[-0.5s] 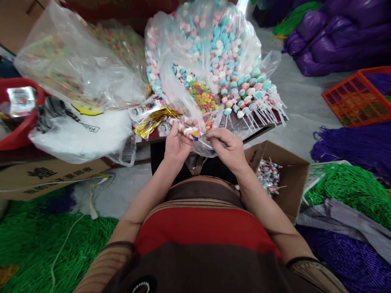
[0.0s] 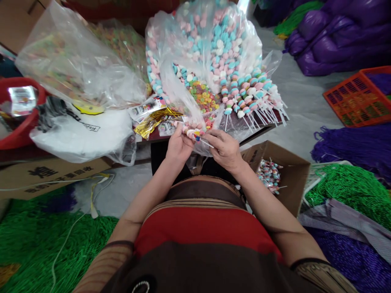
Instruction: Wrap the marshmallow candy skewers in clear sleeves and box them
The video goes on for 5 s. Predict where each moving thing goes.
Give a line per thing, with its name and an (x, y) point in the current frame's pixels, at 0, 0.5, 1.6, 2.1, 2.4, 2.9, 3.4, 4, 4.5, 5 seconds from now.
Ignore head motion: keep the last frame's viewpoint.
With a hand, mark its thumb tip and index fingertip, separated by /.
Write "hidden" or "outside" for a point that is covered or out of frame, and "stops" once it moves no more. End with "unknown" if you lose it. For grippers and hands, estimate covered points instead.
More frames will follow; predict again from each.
marshmallow skewer in clear printed sleeve: (192, 133) (195, 128) (191, 128) (188, 129) (190, 129) (190, 132) (186, 131) (182, 124) (181, 125) (182, 129)
left hand: (181, 119)/(188, 124) (185, 121)/(191, 117) (178, 119)/(181, 109) (188, 118)/(184, 110) (180, 117)/(182, 111) (176, 120)/(184, 114) (174, 119)/(185, 119) (166, 115)/(176, 108) (166, 114)/(173, 110) (169, 116)/(173, 113)
right hand: (209, 143)/(197, 137) (206, 138)/(203, 137) (202, 138)/(203, 139) (205, 136)/(205, 140) (205, 140)/(203, 141) (206, 149)/(201, 149) (202, 136)/(201, 133) (210, 130)/(205, 134) (200, 134)/(196, 136) (195, 136)/(198, 146)

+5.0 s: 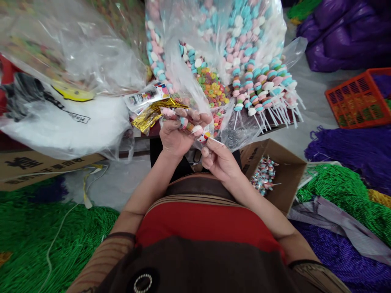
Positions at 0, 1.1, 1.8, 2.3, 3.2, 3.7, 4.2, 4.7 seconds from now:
marshmallow skewer in clear printed sleeve: (190, 127) (194, 129) (195, 127) (191, 126) (198, 127) (194, 134) (198, 136) (198, 139)
left hand: (174, 110)/(180, 107) (182, 116)/(186, 111) (186, 116)/(189, 110) (178, 112)/(185, 103) (189, 113)/(195, 103) (181, 110)/(184, 109) (191, 112)/(193, 109) (195, 116)/(195, 106)
right hand: (206, 137)/(206, 147) (206, 139)/(207, 143) (212, 135)/(210, 145) (230, 135)/(225, 134) (211, 146)/(208, 144) (213, 153)/(204, 151) (208, 154)/(204, 149) (204, 158)/(200, 148)

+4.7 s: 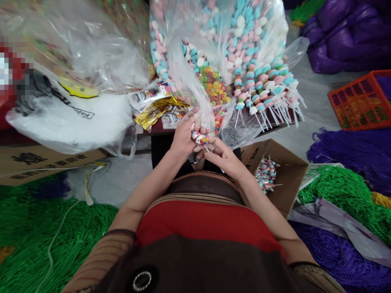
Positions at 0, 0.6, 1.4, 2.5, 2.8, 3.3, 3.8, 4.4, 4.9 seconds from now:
marshmallow skewer in clear printed sleeve: (199, 136) (200, 132) (206, 126) (205, 127) (218, 114) (219, 112) (214, 111) (209, 110) (204, 112)
left hand: (197, 114)/(197, 104) (189, 106)/(200, 103) (208, 114)/(209, 109) (199, 107)/(204, 110) (221, 134)/(213, 124) (216, 133)/(210, 134) (209, 132)/(211, 134) (213, 140)/(212, 143) (223, 123)/(216, 124)
right hand: (204, 153)/(201, 144) (207, 145)/(208, 141) (216, 148)/(216, 140) (216, 148)/(209, 151) (219, 142)/(213, 139) (215, 142)/(213, 136) (215, 148)/(206, 139) (218, 138)/(212, 143) (212, 142)/(206, 147)

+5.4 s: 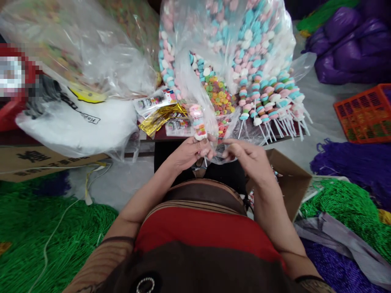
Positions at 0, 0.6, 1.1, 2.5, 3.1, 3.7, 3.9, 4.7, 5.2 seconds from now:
marshmallow skewer in clear printed sleeve: (199, 125) (213, 129) (201, 126) (201, 132) (202, 130) (174, 104) (181, 104) (193, 108) (197, 117)
left hand: (214, 139)/(215, 141) (212, 144)/(207, 148) (202, 140)/(196, 151) (203, 143)/(196, 153) (200, 142)/(202, 145) (184, 109)/(190, 121) (191, 111)/(198, 123) (203, 122)/(211, 120) (203, 127)/(211, 137)
right hand: (227, 144)/(218, 146) (203, 131)/(201, 121) (200, 127)/(204, 102) (199, 126)/(201, 121) (209, 115)/(209, 102) (199, 137)/(195, 136) (193, 146)/(188, 147) (200, 148)/(196, 150) (196, 150)/(194, 156)

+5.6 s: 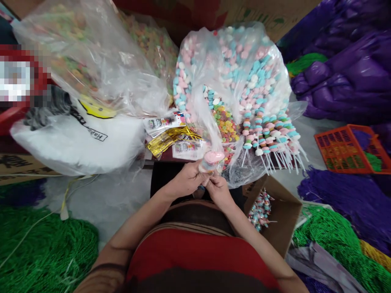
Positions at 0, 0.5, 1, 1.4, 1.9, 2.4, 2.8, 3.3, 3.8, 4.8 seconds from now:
marshmallow skewer in clear printed sleeve: (211, 161) (203, 160) (219, 155) (189, 142) (170, 133) (167, 132) (168, 132) (168, 132) (178, 129) (195, 132)
gold twist tie: hidden hidden hidden hidden hidden hidden hidden hidden (190, 137) (193, 148)
left hand: (215, 171)/(208, 181) (203, 166)/(204, 175) (218, 170)/(215, 172) (188, 153)/(188, 161) (176, 145)/(178, 151) (175, 145)/(176, 149) (176, 144)/(176, 149) (176, 143)/(176, 149) (184, 143)/(183, 147) unknown
right hand: (202, 178)/(197, 185) (208, 172)/(206, 160) (212, 158)/(211, 153) (204, 138)/(195, 141) (191, 132)/(191, 134) (192, 135)/(189, 135) (196, 132)/(194, 134) (189, 129)/(189, 133) (199, 127)/(197, 132) (196, 150)/(195, 151)

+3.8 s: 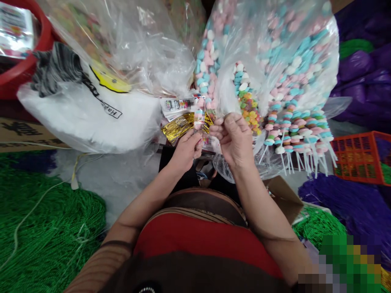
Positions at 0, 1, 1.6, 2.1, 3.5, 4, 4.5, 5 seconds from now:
marshmallow skewer in clear printed sleeve: (199, 114) (220, 120) (238, 138) (232, 128) (261, 147) (252, 156) (240, 152) (249, 158)
gold twist tie: (213, 125) (214, 137) (220, 146) (221, 140) (260, 163) hidden hidden hidden
right hand: (228, 114)/(221, 120) (218, 139)/(215, 141) (225, 152)/(219, 145) (222, 140)/(220, 145) (272, 164)/(259, 161) (261, 164)/(242, 160) (254, 163)/(243, 158) (246, 173)/(231, 173)

